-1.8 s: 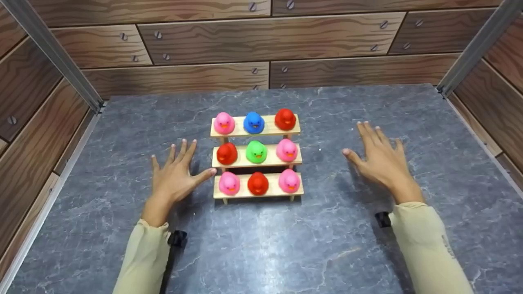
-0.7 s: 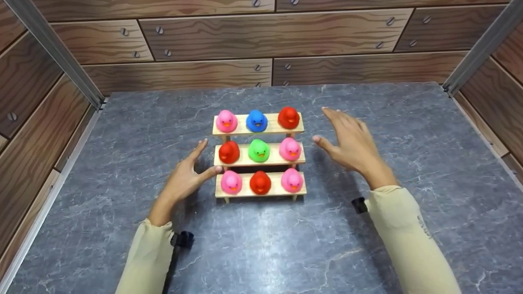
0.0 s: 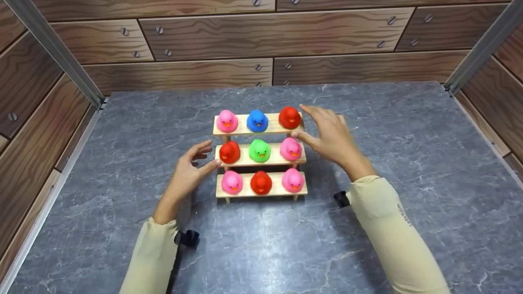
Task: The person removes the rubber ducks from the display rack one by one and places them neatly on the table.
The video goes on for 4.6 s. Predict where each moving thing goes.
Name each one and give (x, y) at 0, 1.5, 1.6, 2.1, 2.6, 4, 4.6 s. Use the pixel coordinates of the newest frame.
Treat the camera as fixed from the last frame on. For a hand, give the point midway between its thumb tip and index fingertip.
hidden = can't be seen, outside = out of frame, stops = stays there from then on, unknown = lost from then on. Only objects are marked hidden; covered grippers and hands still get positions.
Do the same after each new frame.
red rubber duck: (289, 118) (290, 117) (291, 117) (306, 115) (319, 117) (321, 138) (321, 142)
right hand: (303, 125) (298, 122) (299, 121) (314, 120) (328, 122) (331, 143) (330, 147)

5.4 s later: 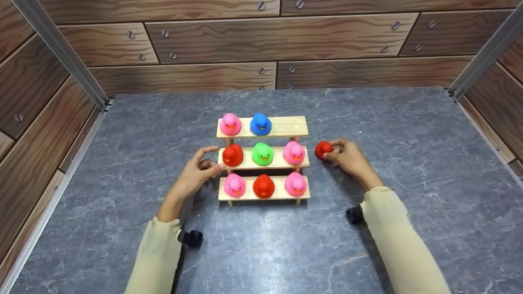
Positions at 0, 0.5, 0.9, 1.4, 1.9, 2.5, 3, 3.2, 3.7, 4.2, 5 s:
right hand: (333, 155) (333, 155) (338, 149) (342, 139) (330, 131) (311, 125) (292, 125) (283, 127) (275, 125) (270, 122) (267, 128)

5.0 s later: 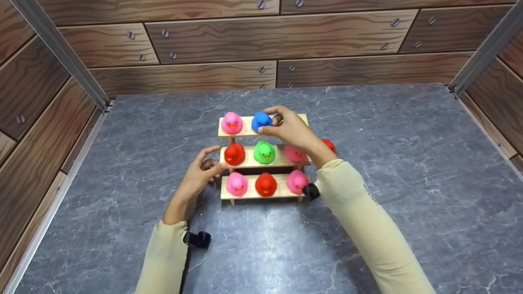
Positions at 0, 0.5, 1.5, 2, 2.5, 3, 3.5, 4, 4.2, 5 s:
blue rubber duck: (261, 123) (262, 122) (275, 117) (294, 110) (306, 113) (320, 117) (340, 121) (348, 126) (348, 131) (349, 142)
right hand: (269, 126) (270, 129) (284, 123) (303, 118) (314, 119) (328, 123) (348, 127) (356, 133) (355, 137) (356, 146)

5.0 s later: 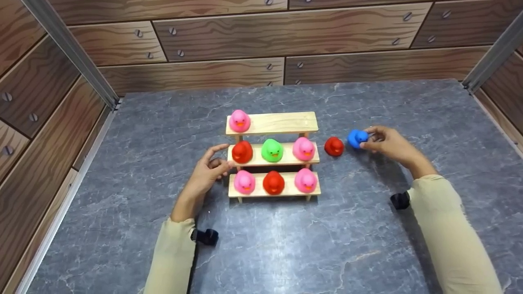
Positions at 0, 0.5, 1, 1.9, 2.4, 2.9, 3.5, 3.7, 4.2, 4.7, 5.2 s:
blue rubber duck: (358, 140) (354, 145) (355, 146) (354, 149) stops
right hand: (365, 144) (362, 148) (364, 151) (364, 151) (369, 140) (365, 133) (349, 131) (342, 131) (325, 133) (309, 129) (291, 129)

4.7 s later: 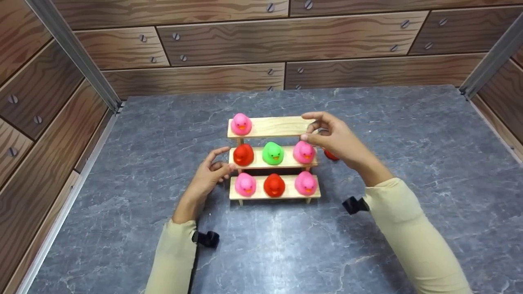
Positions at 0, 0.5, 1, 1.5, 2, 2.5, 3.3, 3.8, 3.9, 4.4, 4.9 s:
right hand: (309, 133) (291, 133) (279, 130) (267, 129) (261, 130) (253, 128) (249, 129) (250, 130) (250, 130) (253, 129) (260, 125)

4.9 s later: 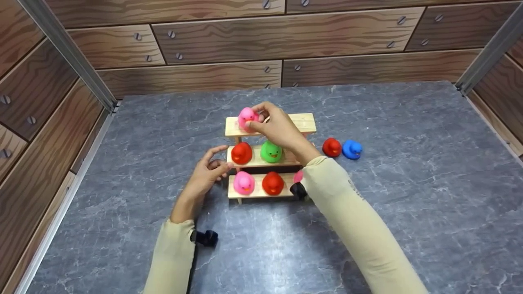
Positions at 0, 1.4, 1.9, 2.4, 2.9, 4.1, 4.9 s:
pink rubber duck: (248, 119) (298, 100) (322, 100) (345, 100) (361, 116) (373, 139) (373, 148)
right hand: (258, 123) (309, 106) (331, 107) (353, 107) (368, 122) (382, 145) (381, 153)

